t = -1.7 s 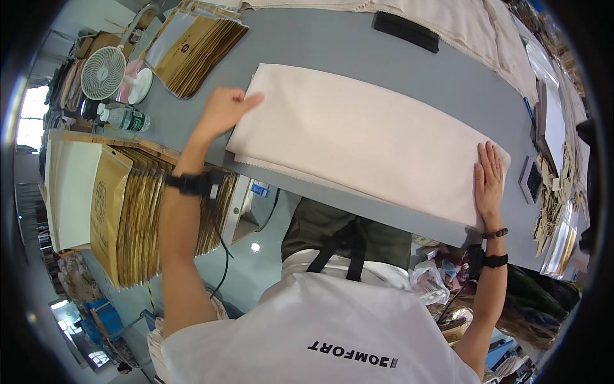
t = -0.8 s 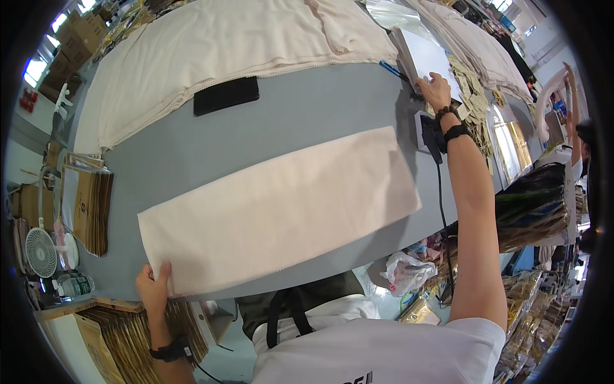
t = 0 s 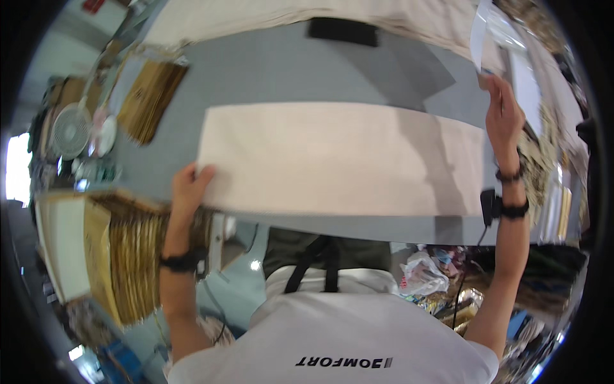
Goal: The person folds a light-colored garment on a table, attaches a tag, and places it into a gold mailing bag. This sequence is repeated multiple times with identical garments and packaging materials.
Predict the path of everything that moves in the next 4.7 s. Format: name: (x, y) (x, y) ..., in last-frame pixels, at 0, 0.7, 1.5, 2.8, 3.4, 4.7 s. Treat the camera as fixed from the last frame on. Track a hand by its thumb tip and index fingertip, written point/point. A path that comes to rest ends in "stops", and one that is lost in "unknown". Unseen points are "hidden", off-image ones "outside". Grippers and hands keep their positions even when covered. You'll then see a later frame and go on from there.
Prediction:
folded cream scarf: (345, 158) (388, 141) (392, 143) (394, 154) (294, 151) (300, 156)
white paper insert: (480, 34) (271, 156) (276, 152) (303, 159) hidden hidden
left hand: (211, 168)/(211, 168) (216, 162)/(221, 162) (224, 164)/(219, 157) (251, 152)/(244, 120) (248, 153)/(256, 130) (208, 188)/(213, 180)
right hand: (490, 87)/(488, 78) (360, 199)/(347, 192) (263, 159)/(241, 142) (483, 164)/(483, 164) (251, 172)/(242, 159) (247, 161)/(241, 125)

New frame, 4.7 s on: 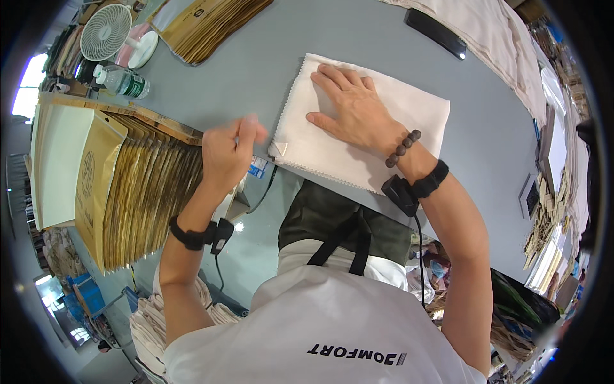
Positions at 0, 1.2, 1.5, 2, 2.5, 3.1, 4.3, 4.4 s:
folded cream scarf: (360, 130) (391, 138) (401, 135) stops
yellow hang tag with string: hidden hidden hidden hidden (551, 201) (452, 164) stops
left hand: (263, 131)/(266, 125) (335, 135)/(351, 103) (341, 136)/(357, 106) (345, 135)/(358, 106) (338, 128)/(352, 104) (349, 132)/(356, 112) (333, 119)/(340, 108) (333, 119)/(340, 109)
right hand: (315, 115)/(320, 77) (456, 134)/(455, 122) (494, 151)/(496, 143) (527, 242)/(525, 245) (554, 208)/(549, 207) (446, 124)/(447, 109) (525, 193)/(525, 192) (526, 192)/(527, 192)

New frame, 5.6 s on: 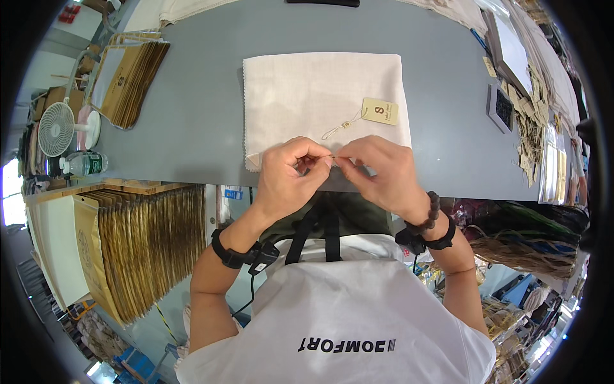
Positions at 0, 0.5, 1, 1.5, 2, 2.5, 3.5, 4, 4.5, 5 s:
yellow hang tag with string: (380, 111) (380, 111) (380, 111) (380, 111) (354, 135) (343, 142) (342, 129) (338, 130) stops
small safety pin: (334, 156) (330, 160) (330, 156) (321, 148) (313, 134) (300, 136) (260, 155) (258, 153) (260, 155) (260, 157)
left hand: (328, 161)/(326, 161) (322, 161)/(323, 158) (324, 160)/(322, 156) (315, 153)/(311, 151) (302, 137)/(303, 136) (297, 143)/(292, 141) (250, 164)/(252, 157) (251, 153)/(250, 150) (253, 156)/(257, 157) (256, 160)/(260, 161)
right hand: (342, 161)/(345, 155) (339, 165)/(341, 159) (335, 160)/(337, 157) (330, 151)/(331, 146) (335, 139)/(337, 137) (314, 144)/(315, 134) (278, 150)/(275, 148) (273, 154)/(269, 150) (266, 161)/(262, 149) (268, 158)/(263, 152)

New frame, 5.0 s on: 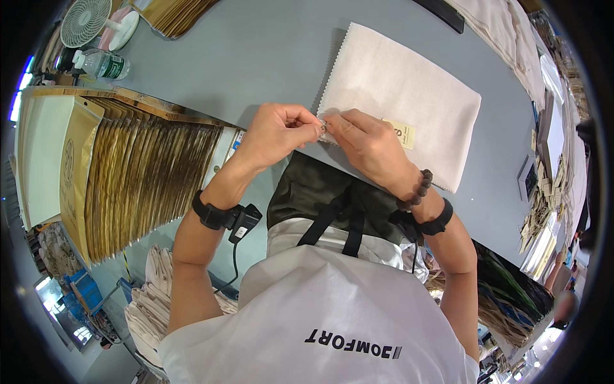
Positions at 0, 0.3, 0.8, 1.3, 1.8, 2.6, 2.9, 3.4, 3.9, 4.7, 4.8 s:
folded cream scarf: (400, 104) (400, 102) (440, 103) (458, 112) (458, 112) (458, 112) (458, 112) (435, 128) (420, 140) (437, 132) (441, 130)
yellow hang tag with string: (402, 134) (447, 134) (447, 134) (447, 134) (447, 134) (447, 134) (447, 134) (432, 151) (403, 163) hidden hidden
gold bag with clear window: hidden hidden outside outside outside (302, 12) (318, 14) (328, 14) (352, 17) (352, 37) (351, 39)
left hand: (318, 127)/(320, 130) (307, 120)/(306, 122) (166, 11)/(162, 9) (165, 14)/(163, 13) (174, 18)/(171, 17) (303, 89)/(299, 84) (311, 87)/(319, 76) (361, 73)/(349, 64) (351, 88)/(345, 82) (345, 113)/(346, 107) (356, 125)/(358, 118)
right hand: (333, 132)/(331, 123) (331, 142)/(326, 127) (379, 130)/(378, 118) (400, 121)/(400, 109) (394, 129)/(399, 107) (326, 110)/(330, 87) (433, 55)/(437, 45) (399, 75)/(406, 60) (370, 92)/(380, 73) (355, 93)/(370, 60) (358, 93)/(370, 64)

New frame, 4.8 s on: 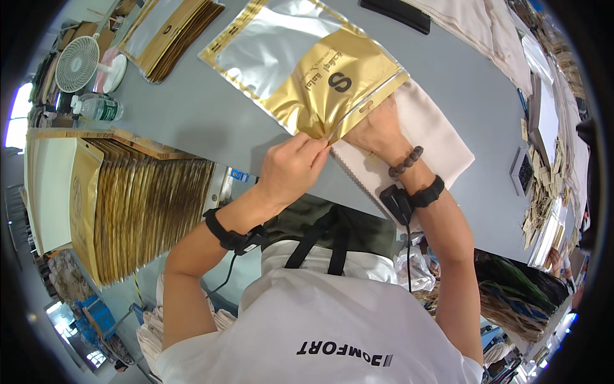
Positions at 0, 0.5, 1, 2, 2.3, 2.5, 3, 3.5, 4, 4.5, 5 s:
folded cream scarf: (408, 142) (391, 159) (400, 166) (384, 177) (385, 177) (378, 169) (377, 144) (355, 140) (323, 57) (324, 105) (317, 107)
yellow hang tag with string: hidden hidden hidden (355, 166) (360, 165) (355, 141) (363, 110) (327, 83) (293, 61) (298, 86) (293, 84)
gold bag with clear window: (307, 67) (278, 120) (328, 76) (330, 80) (329, 80) (335, 68) (329, 47) (329, 60) (333, 84) (315, 133) (308, 135)
left hand: (325, 149)/(326, 142) (351, 79)/(339, 74) (339, 160)/(331, 154) (306, 131)/(312, 108) (299, 147)/(304, 136) (319, 188)/(326, 180) (347, 167)/(343, 154) (350, 166)/(351, 149) (352, 177)/(350, 156) (271, 177)/(283, 165) (324, 225)/(329, 221)
right hand: (326, 117)/(335, 86) (318, 177)/(304, 154) (332, 139)/(333, 118) (378, 183)/(380, 159) (397, 224)/(387, 196) (393, 216)/(388, 182) (413, 185)/(394, 156) (383, 144)/(365, 110) (340, 155)/(332, 133) (365, 228)/(365, 239) (334, 222)/(330, 235)

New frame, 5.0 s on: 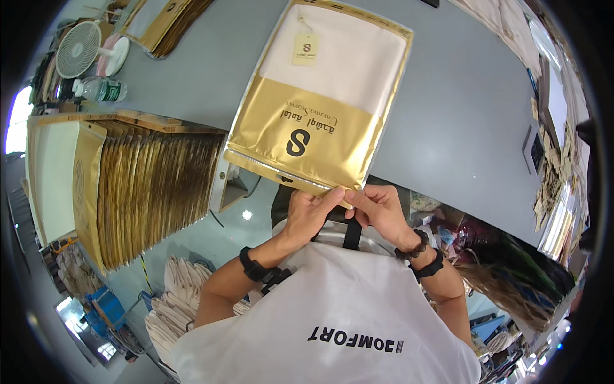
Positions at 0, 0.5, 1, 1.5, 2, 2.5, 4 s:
folded cream scarf: (331, 72) (337, 65) (299, 105) (79, 195) (80, 216) hidden hidden
yellow hang tag with string: (306, 49) (311, 50) (279, 126) (93, 208) hidden hidden hidden
gold bag with clear window: (321, 101) (322, 100) (317, 129) (99, 167) (82, 194) hidden hidden
left hand: (339, 195)/(344, 192) (289, 160)/(294, 156) (307, 177)/(313, 169) (109, 200)/(114, 196) (92, 218)/(110, 210) (201, 59)/(222, 67) outside
right hand: (350, 192)/(345, 206) (375, 191)/(375, 208) (437, 139)/(435, 146) (436, 134)/(433, 128) (430, 127)/(426, 122) (452, 5)/(452, 3) outside

